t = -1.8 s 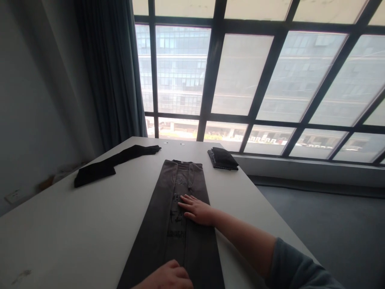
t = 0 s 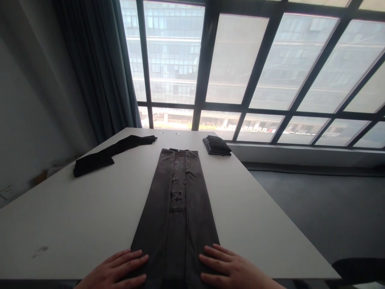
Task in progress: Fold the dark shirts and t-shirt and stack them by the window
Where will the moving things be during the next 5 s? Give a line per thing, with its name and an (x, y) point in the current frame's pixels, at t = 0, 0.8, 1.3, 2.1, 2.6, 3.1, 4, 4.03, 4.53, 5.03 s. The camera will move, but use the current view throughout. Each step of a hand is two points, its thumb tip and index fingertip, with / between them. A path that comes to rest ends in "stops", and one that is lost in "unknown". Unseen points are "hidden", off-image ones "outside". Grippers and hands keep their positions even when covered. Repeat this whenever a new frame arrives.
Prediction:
dark gray printed t-shirt: (178, 210) (177, 206) (178, 185) (179, 187) (178, 185) (178, 185) (180, 201) (180, 201) (179, 201) (179, 205)
left hand: (129, 282)/(146, 278) (134, 236)/(143, 234) (157, 179)/(158, 178) (152, 182)/(151, 182) (143, 210)/(149, 206) (145, 207)/(152, 209) (176, 220)/(183, 202) (174, 220)/(181, 202) (147, 214)/(153, 196) (159, 164)/(159, 159)
right hand: (218, 288)/(197, 277) (217, 239)/(208, 234) (202, 183)/(200, 183) (203, 185)/(206, 186) (210, 213)/(202, 209) (210, 213)/(205, 214) (195, 217)/(189, 197) (194, 218)/(188, 197) (197, 216)/(191, 197) (197, 167)/(195, 162)

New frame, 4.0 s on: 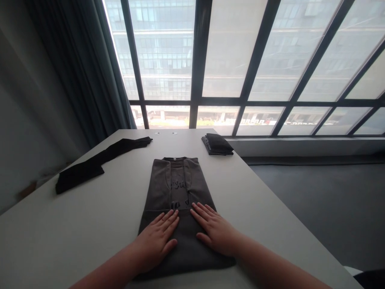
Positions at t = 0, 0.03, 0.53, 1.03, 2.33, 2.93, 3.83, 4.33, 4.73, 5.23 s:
left hand: (176, 241)/(183, 218) (174, 241)/(181, 218) (142, 234)/(147, 213) (155, 170)/(155, 164) (158, 157)/(157, 154) (152, 177)/(153, 177) (150, 186)/(154, 187) (162, 188)/(163, 184) (173, 188)/(174, 179) (152, 184)/(152, 178)
right hand: (198, 235)/(189, 210) (197, 236)/(189, 210) (201, 235)/(193, 210) (197, 170)/(195, 165) (198, 157)/(196, 153) (208, 180)/(203, 180) (210, 187)/(207, 187) (203, 186)/(199, 186) (187, 185)/(187, 175) (192, 190)/(189, 178)

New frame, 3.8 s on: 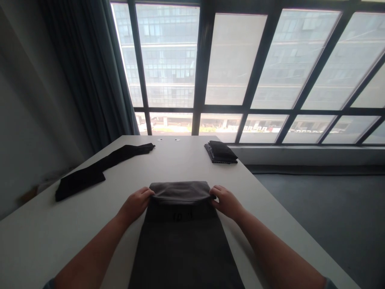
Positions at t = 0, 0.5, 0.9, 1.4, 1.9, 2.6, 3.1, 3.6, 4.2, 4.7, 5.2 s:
left hand: (151, 196)/(156, 197) (163, 198)/(165, 194) (175, 199)/(176, 188) (153, 193)/(154, 186) (149, 202)/(148, 200) (150, 206)/(149, 207) (152, 204)/(150, 203) (152, 198)/(151, 199) (156, 195)/(155, 187) (157, 193)/(152, 186) (154, 194)/(153, 186)
right hand: (214, 199)/(211, 198) (207, 197)/(203, 198) (189, 196)/(189, 184) (195, 201)/(191, 188) (210, 211)/(207, 206) (218, 208)/(211, 208) (217, 206)/(212, 204) (219, 204)/(209, 203) (203, 196)/(207, 185) (204, 195)/(204, 187) (211, 198)/(209, 185)

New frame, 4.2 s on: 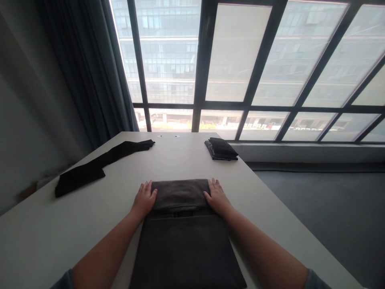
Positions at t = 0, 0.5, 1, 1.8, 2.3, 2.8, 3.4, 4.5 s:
dark gray printed t-shirt: (183, 230) (184, 231) (184, 232) (185, 257) (186, 256) (186, 254) (183, 255) (183, 213)
left hand: (156, 192)/(155, 184) (158, 190)/(153, 183) (155, 191)/(153, 183) (124, 276)/(134, 279) (182, 248)/(184, 227) (164, 250)/(161, 225) (147, 240)/(143, 220) (152, 199)/(155, 196)
right hand: (203, 193)/(208, 182) (205, 192)/(204, 184) (212, 195)/(210, 182) (234, 248)/(231, 260) (201, 241)/(195, 216) (206, 242)/(210, 219) (218, 240)/(216, 218) (215, 211)/(208, 195)

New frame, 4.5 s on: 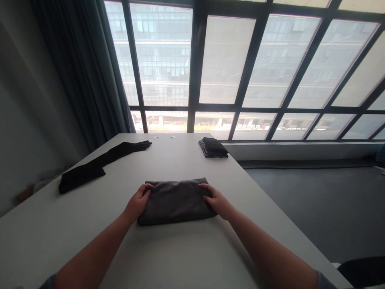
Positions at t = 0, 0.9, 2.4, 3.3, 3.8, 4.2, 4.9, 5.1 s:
dark gray printed t-shirt: (177, 201) (178, 194) (211, 122) (213, 142) (216, 144) stops
left hand: (150, 191)/(152, 189) (175, 194)/(175, 185) (151, 206)/(149, 194) (151, 206)/(149, 193) (150, 206)/(149, 194) (152, 204)/(151, 192) (91, 178)/(89, 177) (90, 177)/(91, 177)
right hand: (204, 198)/(199, 186) (196, 189)/(194, 180) (214, 126)/(222, 121) (219, 145)/(226, 142) (216, 151)/(222, 149) (213, 157)/(219, 151) (194, 189)/(190, 184) (193, 189)/(190, 183)

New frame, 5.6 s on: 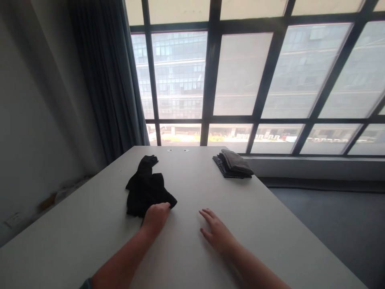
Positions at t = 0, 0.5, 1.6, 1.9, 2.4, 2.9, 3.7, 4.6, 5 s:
long black garment: (135, 186) (171, 204) (177, 210) (179, 212) (179, 210) (176, 210) (177, 211) (177, 211) (179, 214)
right hand: (204, 229)/(199, 212) (201, 241)/(196, 228) (216, 222)/(213, 221) (225, 219)/(223, 221) (208, 230)/(208, 214) (205, 228)/(203, 225) (207, 226)/(205, 229) (201, 243)/(198, 233) (204, 250)/(204, 251)

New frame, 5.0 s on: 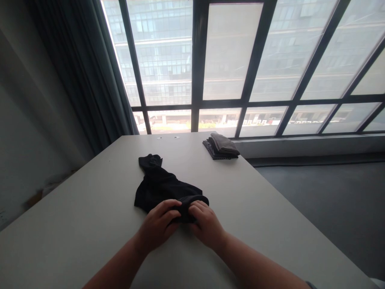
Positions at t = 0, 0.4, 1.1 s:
long black garment: (165, 191) (167, 196) (165, 202)
left hand: (175, 216)/(180, 217) (168, 213)/(168, 222) (176, 215)/(177, 217)

